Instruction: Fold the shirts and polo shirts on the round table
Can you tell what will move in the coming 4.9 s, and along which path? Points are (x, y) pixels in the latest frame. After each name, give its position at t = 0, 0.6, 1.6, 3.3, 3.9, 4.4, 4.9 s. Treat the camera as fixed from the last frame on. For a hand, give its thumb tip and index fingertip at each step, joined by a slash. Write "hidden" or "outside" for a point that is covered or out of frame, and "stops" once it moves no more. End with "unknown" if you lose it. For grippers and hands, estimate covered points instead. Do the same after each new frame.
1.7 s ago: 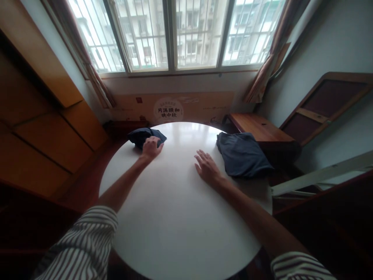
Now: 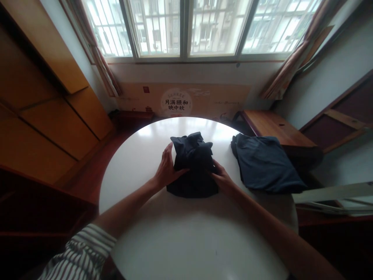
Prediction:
navy button-up shirt: (192, 165) (181, 166) (185, 165) (197, 184) (187, 168) (183, 178) (185, 200)
left hand: (189, 170)/(181, 147) (150, 145)/(151, 139) (142, 135)/(151, 143) (180, 172)/(178, 164) (172, 163)/(178, 154) (181, 171)/(177, 169) (186, 181)/(188, 162)
right hand: (205, 170)/(203, 159) (206, 173)/(203, 170) (223, 162)/(223, 156) (240, 208)/(234, 206) (218, 180)/(223, 182) (200, 180)/(194, 168) (205, 171)/(208, 167)

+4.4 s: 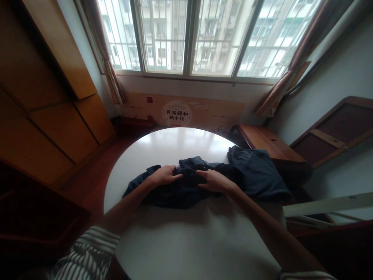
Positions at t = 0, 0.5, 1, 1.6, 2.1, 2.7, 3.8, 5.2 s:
navy button-up shirt: (184, 184) (185, 203) (187, 201) (185, 161) (183, 166) (181, 202) (179, 196) (178, 201)
left hand: (183, 176)/(178, 175) (186, 186)/(188, 169) (182, 178)/(186, 173) (176, 164)/(175, 158) (158, 185)/(161, 187) (156, 172)/(156, 173) (151, 151)/(146, 142) unknown
right hand: (199, 186)/(194, 175) (204, 177)/(207, 174) (228, 198)/(216, 194) (192, 181)/(190, 169) (213, 205)/(205, 208) (202, 204)/(198, 199) (172, 202)/(170, 181) (135, 275)/(141, 257)

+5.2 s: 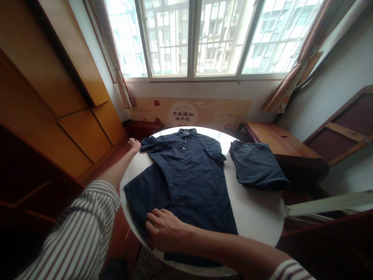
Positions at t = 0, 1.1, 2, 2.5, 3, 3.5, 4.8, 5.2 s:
navy button-up shirt: (182, 188) (180, 188) (181, 189) (182, 188) (181, 187) (181, 184) (181, 181) (181, 179)
right hand: (146, 242)/(151, 230) (157, 249)/(159, 248) (196, 144)/(200, 141) (209, 145)/(219, 143) (193, 142)/(195, 139) (191, 138)/(193, 136) (179, 258)/(170, 213) (215, 249)/(194, 230)

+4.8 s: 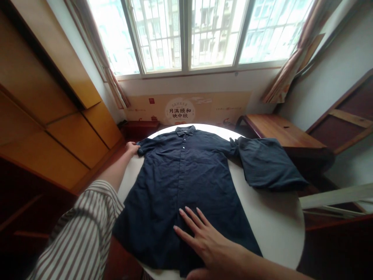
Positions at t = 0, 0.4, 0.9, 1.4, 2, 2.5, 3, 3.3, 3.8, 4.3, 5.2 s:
left hand: (140, 147)/(136, 144) (152, 160)/(154, 157) (110, 244)/(126, 231) (114, 243)/(124, 242) (198, 174)/(194, 175) (197, 176)/(194, 178) (197, 176)/(194, 177) (197, 176)/(194, 177) (197, 176)/(194, 177) (197, 177)/(194, 177) (185, 165)/(184, 168)
right hand: outside/(175, 229) (230, 270)/(203, 248) (259, 257)/(241, 239) (272, 255)/(252, 244) (230, 141)/(233, 137) (231, 142)/(231, 137) (207, 134)/(209, 131) (194, 160)/(196, 153) (216, 156)/(211, 154) (200, 143)/(204, 140) (186, 166)/(188, 156)

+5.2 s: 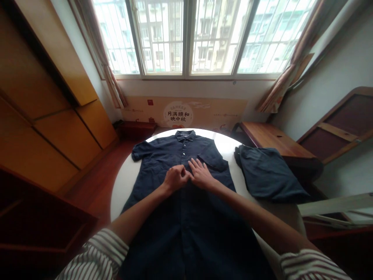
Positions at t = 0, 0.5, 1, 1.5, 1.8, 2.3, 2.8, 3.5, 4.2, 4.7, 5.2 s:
navy button-up shirt: (184, 199) (183, 199) (181, 198) (182, 199) (181, 199) (183, 196) (181, 195) (183, 201) (182, 197) (195, 198) (212, 201)
left hand: (185, 171)/(184, 175) (137, 149)/(129, 151) (142, 150)/(138, 148) (166, 153)/(168, 149) (163, 148)/(163, 148) (155, 141)/(154, 141) (166, 149)/(163, 144) (140, 169)/(134, 165) (125, 244)/(125, 223) (167, 256)/(178, 227) outside
right hand: (186, 172)/(188, 162) (188, 184)/(188, 173) unknown

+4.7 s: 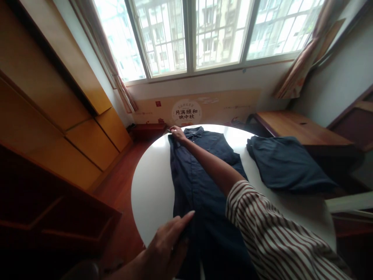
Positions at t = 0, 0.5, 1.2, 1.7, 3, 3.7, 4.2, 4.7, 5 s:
navy button-up shirt: (207, 191) (226, 195) (228, 196) (227, 196) (217, 191) (225, 198) (232, 207) (234, 209) (228, 208)
left hand: (183, 239)/(190, 213) outside outside outside (200, 122)/(198, 122) (198, 202)/(210, 205) (202, 251)/(206, 256) (192, 191)/(205, 190) (213, 165)/(216, 159)

